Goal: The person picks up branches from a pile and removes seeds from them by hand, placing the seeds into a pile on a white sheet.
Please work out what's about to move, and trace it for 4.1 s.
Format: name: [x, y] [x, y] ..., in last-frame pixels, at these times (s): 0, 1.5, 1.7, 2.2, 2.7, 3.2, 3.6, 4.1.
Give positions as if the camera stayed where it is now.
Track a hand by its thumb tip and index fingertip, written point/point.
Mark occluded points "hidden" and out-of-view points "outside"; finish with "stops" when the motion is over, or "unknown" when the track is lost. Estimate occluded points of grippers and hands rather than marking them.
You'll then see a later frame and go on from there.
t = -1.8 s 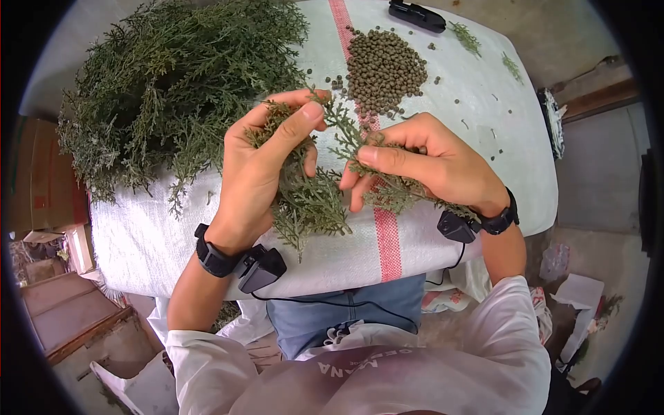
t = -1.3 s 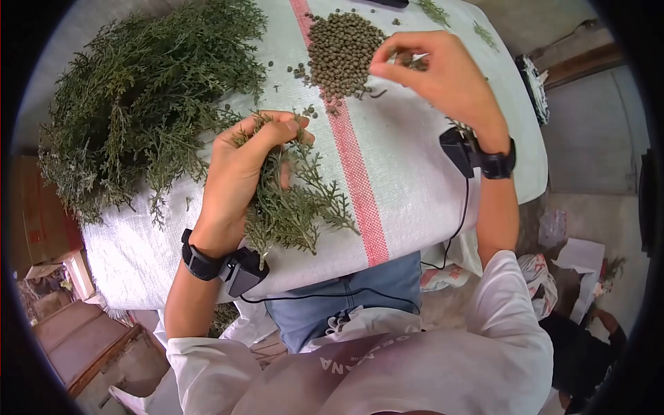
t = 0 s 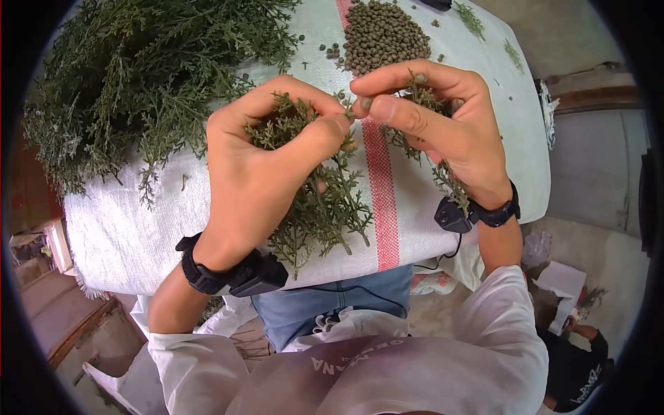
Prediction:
bunch of green cypress sprigs: [316, 199] [313, 196] [314, 195] [317, 198] [319, 189] [312, 178] [323, 181] [327, 187]
bunch of cypress sprigs with seeds: [425, 130] [413, 146] [412, 146] [413, 149] [424, 154] [430, 134] [473, 172] [448, 140]
left hand: [337, 120]/[340, 118] [325, 119]/[327, 121] [327, 121]/[329, 122] [328, 120]/[328, 119] [340, 114]/[339, 108] [315, 84]/[324, 82] [328, 128]/[332, 70] [344, 122]/[348, 75]
right hand: [377, 109]/[362, 93] [362, 109]/[347, 101] [360, 112]/[346, 102] [364, 111]/[347, 104] [379, 104]/[354, 92] [423, 55]/[386, 52] [470, 74]/[429, 70] [383, 142]/[381, 123]

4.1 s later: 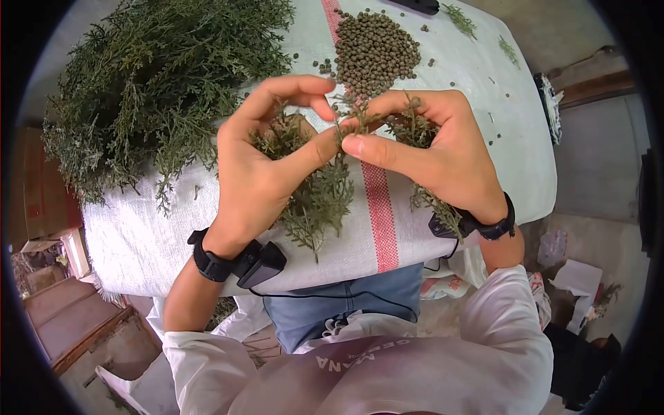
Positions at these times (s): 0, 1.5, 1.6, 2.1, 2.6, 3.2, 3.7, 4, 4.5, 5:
bunch of green cypress sprigs: [314, 191] [310, 198] [312, 201] [319, 209] [314, 212] [302, 189] [301, 198] [299, 198] [299, 198] [298, 192]
bunch of cypress sprigs with seeds: [420, 140] [412, 137] [412, 138] [402, 58] [395, 38] [385, 131] [369, 149] [371, 150] [366, 148] [364, 150]
left hand: [327, 133]/[326, 90] [322, 110]/[339, 105] [324, 115]/[339, 117] [338, 135]/[343, 139] [331, 136]/[342, 136] [301, 113]/[309, 115] [303, 122]/[299, 126] [302, 123]/[299, 128] [300, 119]/[302, 125] [298, 115]/[302, 119]
right hand: [357, 148]/[358, 131] [356, 158]/[365, 148] [354, 159]/[362, 150] [367, 64]/[371, 57] [318, 56]/[315, 47] [336, 86]/[325, 85] [321, 104]/[311, 103] [323, 102]/[314, 100] [320, 107]/[311, 101] [317, 109]/[308, 101]

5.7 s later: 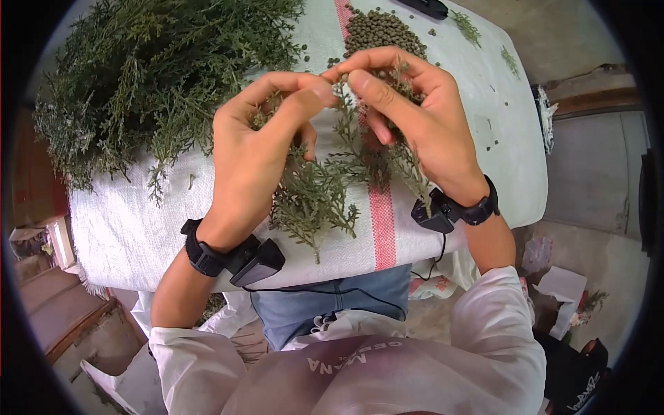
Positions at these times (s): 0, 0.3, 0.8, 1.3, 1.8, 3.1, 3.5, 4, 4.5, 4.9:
bunch of green cypress sprigs: [309, 192] [310, 185] [323, 210] [317, 206] [317, 203] [304, 192] [306, 192] [305, 191] [303, 188] [305, 182]
bunch of cypress sprigs with seeds: [396, 145] [424, 123] [398, 139] [428, 150] [430, 149] [394, 135] [391, 146] [389, 150] [393, 149] [404, 142]
left hand: [320, 87]/[324, 95] [286, 59]/[306, 78] [287, 68]/[333, 98] [327, 94]/[336, 95] [334, 100]/[342, 95] [302, 95]/[309, 92] [316, 111]/[315, 110] [309, 103]/[309, 110] [316, 110]/[316, 110] [326, 97]/[323, 94]
right hand: [358, 79]/[343, 74] [421, 29]/[397, 30] [359, 151]/[362, 141] [374, 117]/[376, 105] [377, 97]/[373, 97] [333, 85]/[328, 79] [340, 102]/[333, 93] [344, 109]/[335, 94] [348, 110]/[339, 99] [353, 102]/[342, 80]

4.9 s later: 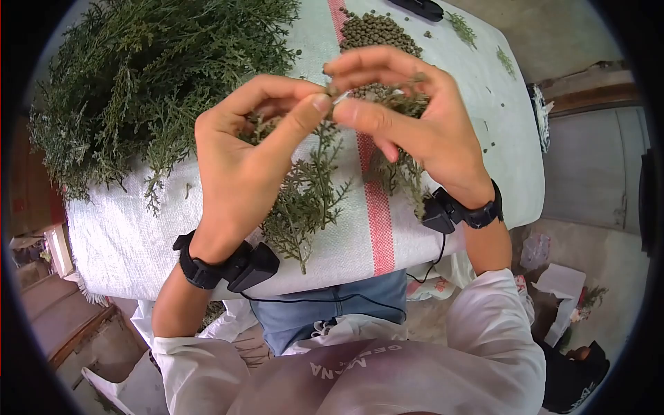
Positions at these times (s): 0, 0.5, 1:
bunch of green cypress sprigs: [302, 193] [309, 206] [316, 229]
left hand: [322, 106]/[319, 102] [314, 79]/[319, 73] [357, 131]/[357, 130]
right hand: [349, 111]/[338, 88] [400, 77]/[359, 65] [380, 86]/[369, 61]

